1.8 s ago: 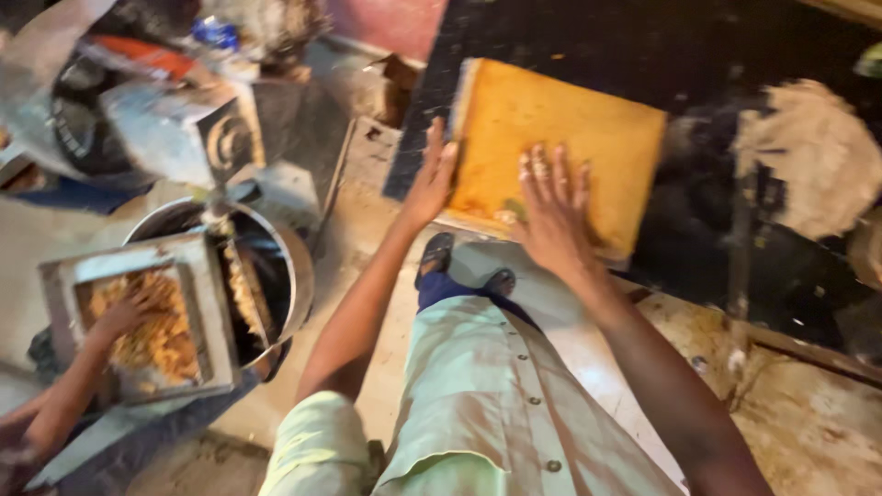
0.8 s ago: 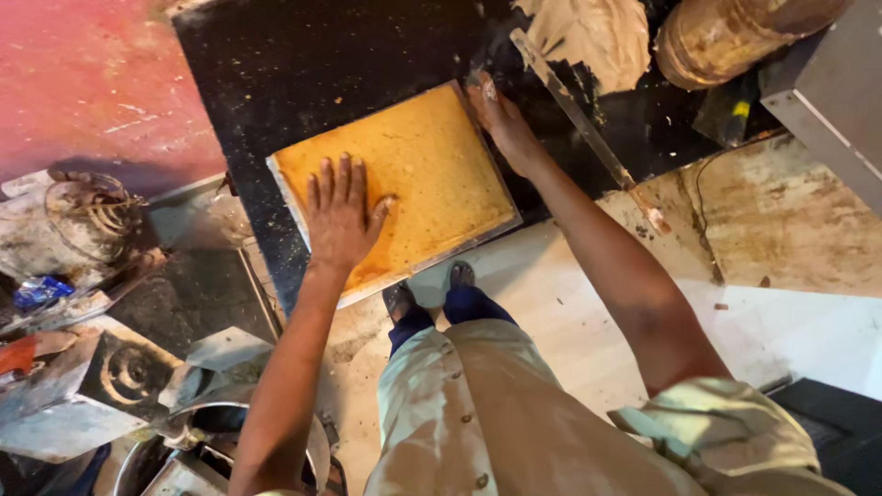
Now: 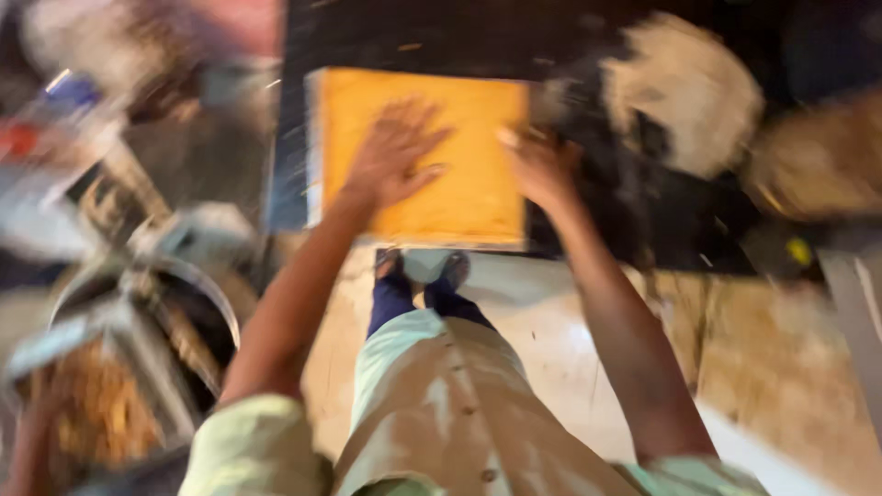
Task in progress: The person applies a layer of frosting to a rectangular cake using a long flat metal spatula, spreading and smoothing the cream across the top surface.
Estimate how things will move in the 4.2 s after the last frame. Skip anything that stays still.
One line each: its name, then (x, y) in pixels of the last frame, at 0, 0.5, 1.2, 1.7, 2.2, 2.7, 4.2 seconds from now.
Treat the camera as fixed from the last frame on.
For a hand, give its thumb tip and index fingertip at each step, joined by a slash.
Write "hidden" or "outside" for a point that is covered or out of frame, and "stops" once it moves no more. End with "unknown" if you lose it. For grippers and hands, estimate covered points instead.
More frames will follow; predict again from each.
rectangular sponge cake on board: (420, 157) (477, 171) (435, 166) (437, 177) (450, 161) (463, 146) (475, 135)
left hand: (442, 171)/(450, 128) (495, 183)/(507, 138) (338, 91)/(324, 70) (323, 98)/(329, 77) (448, 177)/(440, 119) (507, 195)/(536, 164) (481, 153)/(470, 97)
right hand: (507, 144)/(508, 123) (606, 216)/(668, 185) (524, 141)/(539, 114) (541, 135)/(550, 111) (613, 172)/(604, 141) (579, 216)/(610, 216) (529, 108)/(570, 54)

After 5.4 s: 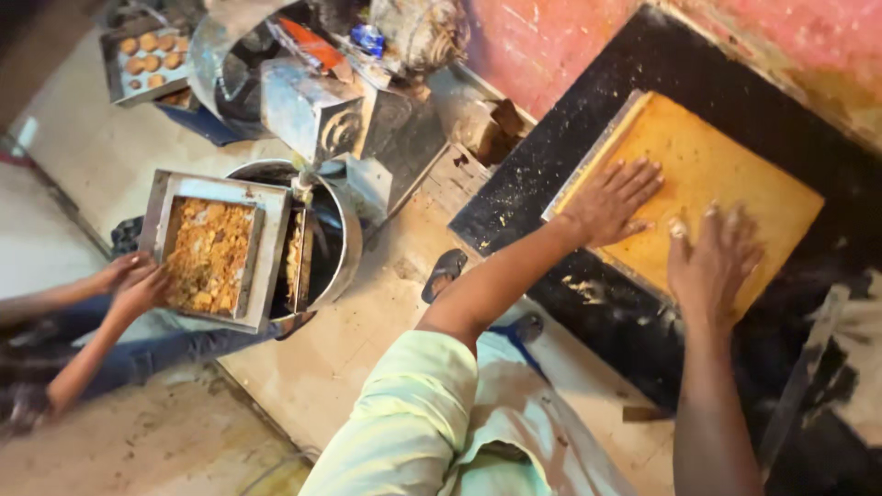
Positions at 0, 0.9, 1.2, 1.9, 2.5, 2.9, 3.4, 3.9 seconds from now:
rectangular sponge cake on board: (685, 207) (639, 162) (650, 179) stops
long metal spatula with wooden handle: (788, 406) (788, 406) (834, 379) (881, 417) (831, 443) outside outside outside
left hand: (653, 226)/(661, 176) (629, 197)/(650, 159) (589, 219)/(606, 176) (533, 242)/(540, 209) (550, 237)/(554, 197) (541, 231)/(545, 193) (548, 233)/(554, 192) (557, 241)/(557, 200)
right hand: (674, 228)/(711, 202) (723, 382)/(745, 381) (758, 378)/(791, 353) (799, 388)/(815, 382) (763, 398)/(784, 387) (786, 421)/(835, 405) (801, 420)/(813, 389) (829, 419)/(827, 408)

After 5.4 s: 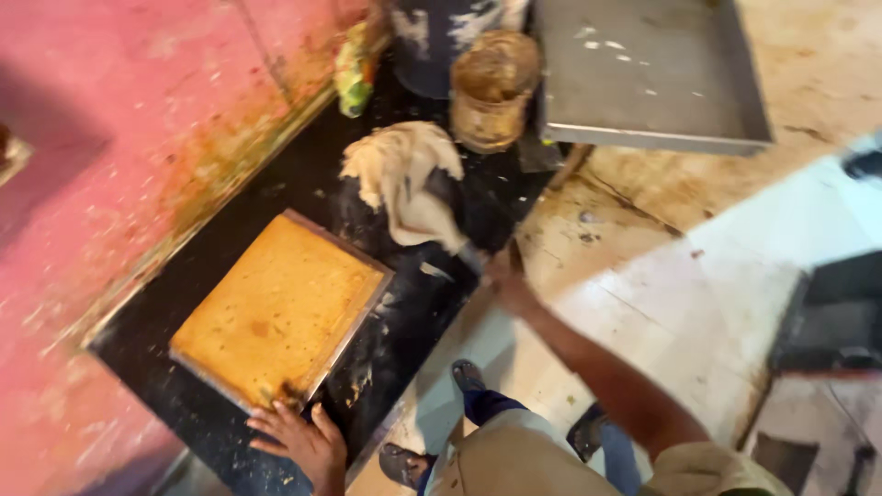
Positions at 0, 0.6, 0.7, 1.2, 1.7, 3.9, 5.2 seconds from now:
rectangular sponge cake on board: (280, 314) (280, 314) (280, 314) (280, 314) (280, 314) (258, 337) (264, 313)
long metal spatula with wooden handle: (482, 269) (485, 297) (485, 298) (486, 250) (462, 249) (458, 251) (463, 222)
left hand: (319, 403)/(274, 398) (619, 202)/(640, 225) (617, 200)/(645, 225) (293, 313)/(261, 285) (228, 405)/(178, 418) (288, 215)/(251, 195) (234, 419)/(183, 429)
right hand: (489, 283)/(479, 263) (478, 294)/(475, 300) (481, 290)/(479, 295) (485, 261)/(471, 223) (457, 254)/(456, 226) (452, 255)/(444, 234) (492, 245)/(469, 217)

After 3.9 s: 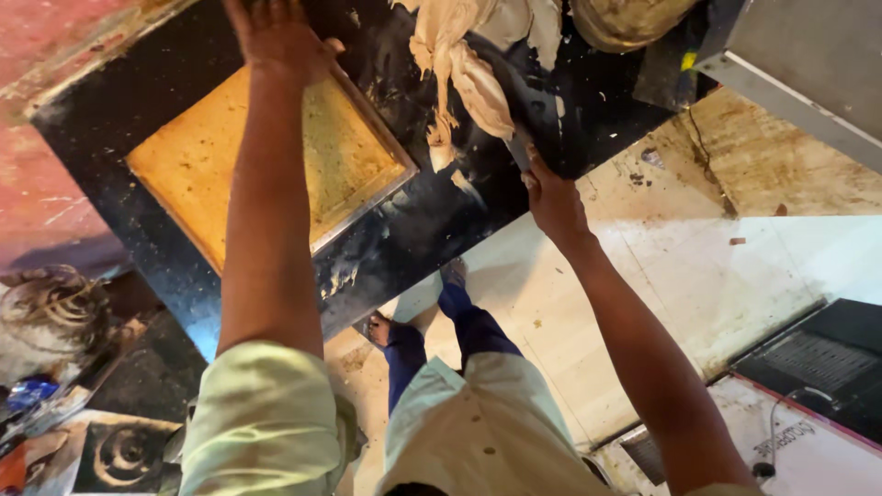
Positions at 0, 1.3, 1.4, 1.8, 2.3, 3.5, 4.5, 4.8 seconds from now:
rectangular sponge cake on board: (269, 172) (283, 159) (284, 151) (283, 150) (282, 156) (265, 144) (288, 151) (288, 151)
long metal spatula with wooden handle: (535, 172) (559, 139) (581, 166) (499, 181) (365, 172) (285, 211) (384, 202) (536, 21)
left hand: (342, 31)/outside (220, 268)/(163, 255) (237, 272)/(178, 256) (283, 274)/(195, 244) (280, 266)/(207, 243) (277, 260)/(207, 237) (280, 262)/(209, 239) (285, 265)/(215, 242)
right hand: (526, 175)/(528, 144) (580, 183)/(571, 136) (582, 175)/(591, 148) (497, 188)/(498, 149) (387, 199)/(364, 175) (309, 237)/(292, 218) (412, 225)/(401, 218) (552, 58)/(537, 4)

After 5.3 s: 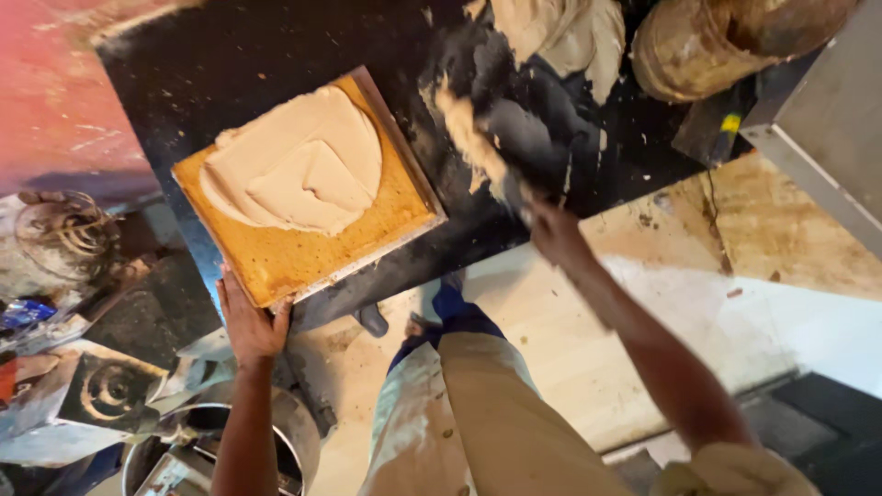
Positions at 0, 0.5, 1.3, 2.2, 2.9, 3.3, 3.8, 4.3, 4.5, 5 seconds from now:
rectangular sponge cake on board: (309, 190) (311, 192) (313, 171) (315, 167) (333, 182) (331, 185) (319, 171) (320, 182) (320, 182) (319, 174)
long metal spatula with wooden handle: (524, 209) (407, 220) (337, 222) (428, 161) (380, 263) (402, 240) (421, 198) (530, 147) (573, 96) (523, 238)
left hand: (291, 297)/(235, 267) (288, 287)/(228, 256) (304, 271)/(248, 240) (300, 266)/(241, 235) (313, 283)/(251, 253) (306, 279)/(247, 248) (302, 271)/(245, 241) (300, 283)/(242, 254) (298, 286)/(242, 256) (294, 280)/(235, 247)
right hand: (534, 222)/(522, 195) (413, 241)/(400, 221) (340, 242)/(320, 217) (438, 186)/(423, 157) (395, 282)/(390, 278) (408, 269)/(402, 262) (436, 231)/(419, 200) (532, 185)/(534, 137) (576, 119)/(574, 82) (532, 258)/(526, 222)

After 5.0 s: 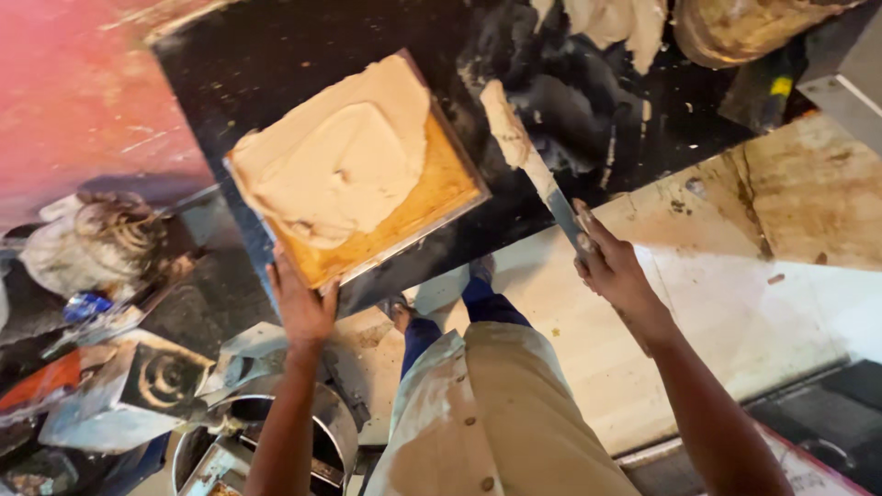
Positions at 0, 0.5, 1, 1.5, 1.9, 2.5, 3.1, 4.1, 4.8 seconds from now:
rectangular sponge cake on board: (356, 172) (351, 164) (345, 164) (346, 163) (353, 162) (346, 174) (352, 159) (338, 152) (350, 160)
long metal spatula with wooden handle: (568, 223) (502, 197) (459, 260) (467, 225) (427, 251) (566, 84) (446, 209) (368, 258) (474, 171)
left hand: (338, 278)/(281, 249) (339, 264)/(280, 238) (336, 264)/(279, 238) (333, 263)/(279, 240) (338, 264)/(287, 237) (336, 279)/(299, 253) (334, 261)/(282, 234) (328, 253)/(276, 229) (336, 263)/(279, 241)
right hand: (579, 243)/(570, 206) (493, 215)/(475, 196) (458, 274)/(431, 250) (473, 247)/(449, 216) (452, 274)/(443, 259) (556, 59)/(559, 34) (463, 237)/(447, 215) (371, 279)/(359, 256) (472, 184)/(464, 162)

